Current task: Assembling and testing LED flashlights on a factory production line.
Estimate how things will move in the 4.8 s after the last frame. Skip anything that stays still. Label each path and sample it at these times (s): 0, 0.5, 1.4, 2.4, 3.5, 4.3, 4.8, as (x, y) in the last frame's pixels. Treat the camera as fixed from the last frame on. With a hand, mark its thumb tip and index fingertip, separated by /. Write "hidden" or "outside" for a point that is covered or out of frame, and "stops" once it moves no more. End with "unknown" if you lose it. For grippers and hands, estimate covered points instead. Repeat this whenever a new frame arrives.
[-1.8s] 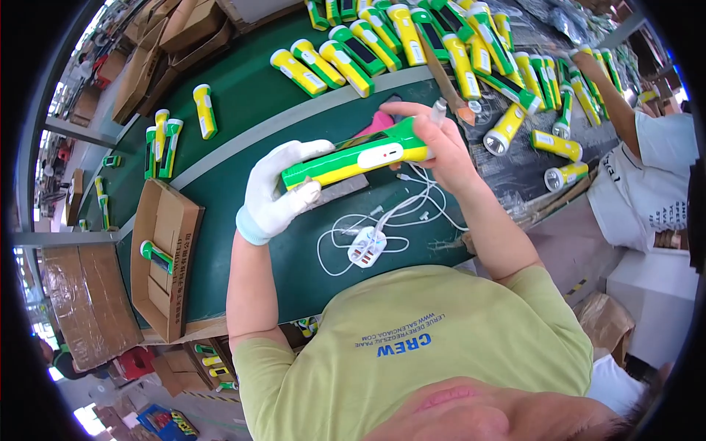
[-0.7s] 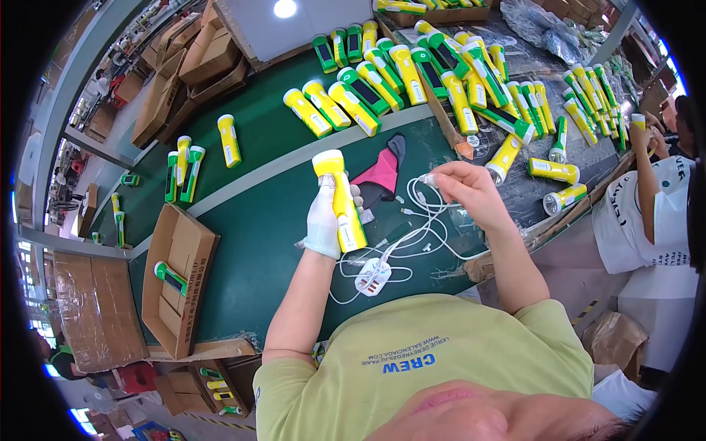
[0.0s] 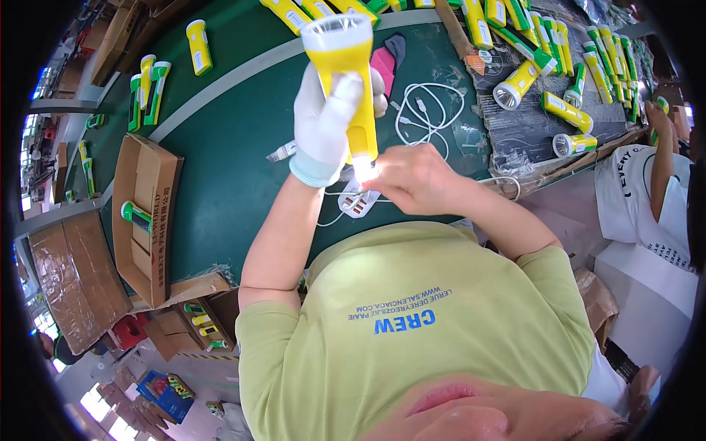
yellow and green flashlight: (346, 88) (375, 93) (364, 130) (361, 104) (279, 125) (266, 120) (264, 123)
white charging cable with taped USB tester: (365, 171) (376, 149) (394, 129) (388, 168) (439, 131) (431, 190) (430, 203)
left hand: (355, 76)/(361, 61) (342, 75)/(383, 73) (357, 114)/(357, 91) (370, 103)/(365, 77) (255, 116)/(285, 95) (275, 111)/(279, 104) (272, 116)/(270, 108)
right hand: (381, 188)/(372, 186) (390, 148)/(376, 143) (404, 127)/(404, 123) (380, 160)/(392, 114) (433, 137)/(430, 122) (420, 181)/(414, 160) (425, 176)/(413, 167)

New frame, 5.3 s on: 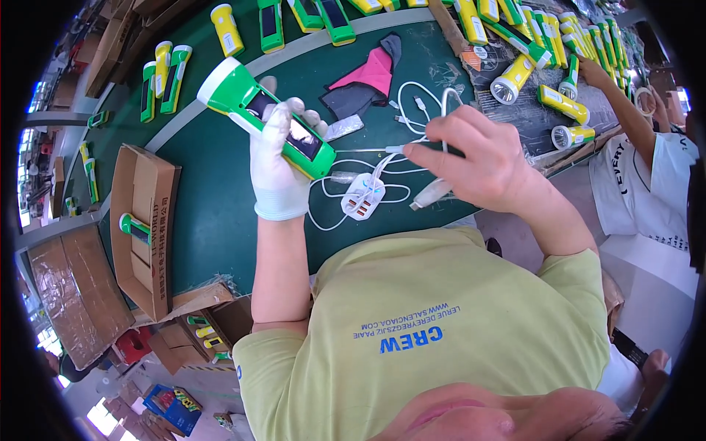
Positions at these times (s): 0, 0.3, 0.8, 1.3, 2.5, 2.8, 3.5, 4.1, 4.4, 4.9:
yellow and green flashlight: (268, 119) (303, 107) (302, 105) (279, 69) hidden hidden hidden hidden hidden hidden
yellow and green flashlight: hidden hidden hidden hidden (395, 90) (319, 105) (342, 87) (364, 89) (352, 112) (353, 111)
white charging cable with taped USB tester: (431, 194) (439, 210) (389, 152) (395, 113) (426, 64) (430, 121) (363, 124) (366, 144) (392, 95) (384, 104)
thin green-handled screwdriver: (386, 150) (373, 144) (357, 136) (346, 131) hidden hidden hidden hidden hidden hidden
left hand: (278, 109)/(277, 89) (320, 114)/(326, 85) (308, 102)/(314, 80) (289, 92)/(264, 66) (397, 114)/(384, 67) (300, 71)/(331, 78) (346, 70)/(350, 67) (326, 62)/(365, 64) (315, 66)/(368, 66) (367, 96)/(356, 76)
right hand: (441, 162)/(419, 150) (435, 182)/(419, 164) (394, 156)/(401, 157) (390, 149)/(371, 131) (395, 76)/(406, 72) (439, 122)/(426, 105) (374, 129)/(366, 126) (379, 143)/(365, 142) (397, 94)/(384, 91) (398, 102)/(394, 94)

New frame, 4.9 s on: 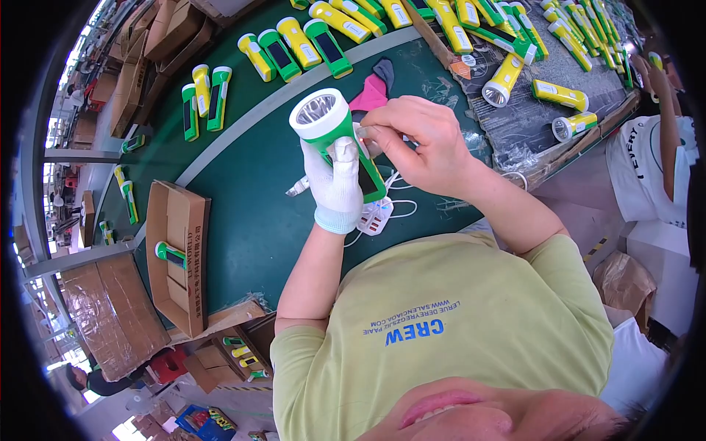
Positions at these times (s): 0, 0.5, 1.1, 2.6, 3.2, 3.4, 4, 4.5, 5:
yellow and green flashlight: hidden hidden hidden (370, 104) (316, 143) (318, 143) (342, 136) (331, 131) (354, 158)
white charging cable with taped USB tester: (366, 135) (410, 147) (525, 56) (444, 65) (436, 100) (428, 97) (354, 150) (366, 203) (379, 135)
left hand: (345, 132)/(341, 113) (298, 129)/(318, 107) (327, 106)/(314, 92) (259, 121)/(264, 106) (295, 117)/(321, 116) (296, 118)/(322, 114) (336, 112)/(344, 108) (318, 106)/(335, 103) (317, 124)/(368, 115)
right hand: (378, 131)/(373, 125) (397, 172)/(403, 127) (512, 24)/(529, 28) (409, 70)/(409, 66) (449, 104)/(416, 92) (437, 92)/(406, 91) (368, 155)/(361, 150) (390, 236)/(383, 233) (385, 133)/(377, 131)

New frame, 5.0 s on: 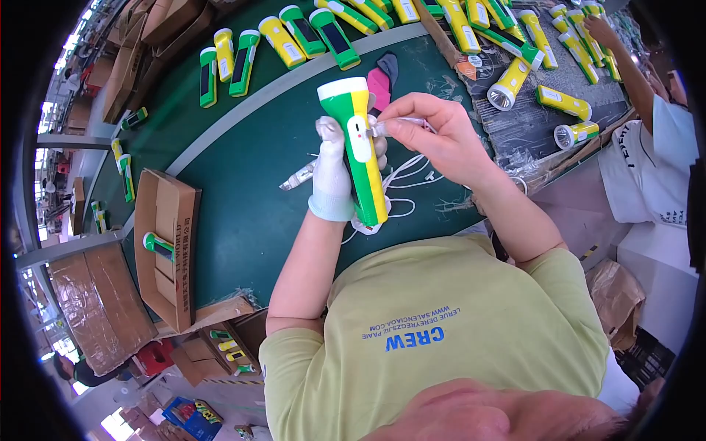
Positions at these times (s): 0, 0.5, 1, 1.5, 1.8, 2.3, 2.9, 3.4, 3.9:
yellow and green flashlight: (357, 151) (356, 151) (400, 211) hidden hidden hidden hidden hidden hidden
yellow and green flashlight: hidden hidden hidden (381, 59) (407, 66) (358, 108) hidden hidden hidden
yellow and green flashlight: (243, 63) (243, 63) (243, 63) (243, 63) (243, 63) (243, 63) (260, 48) (318, 80) (394, 74)
white charging cable with taped USB tester: (386, 128) (379, 138) (452, 193) (482, 28) (453, 33) (396, 165) (530, 43) (485, 81) (458, 45)
left hand: (322, 113)/(374, 107) (348, 135)/(346, 118) (424, 230)/(420, 214) (135, 139)/(165, 100) (396, 114)/(378, 52) (297, 83)/(338, 64) (283, 66)/(256, 57) (259, 105)/(269, 91) (183, 142)/(216, 114)
right hand: (393, 126)/(383, 124) (389, 137)/(382, 129) (406, 196)/(419, 147) (452, 10)/(435, 32) (425, 21)/(419, 52) (381, 158)/(389, 128) (519, 19)/(539, 21) (458, 68)/(456, 59) (455, 43)/(439, 39)

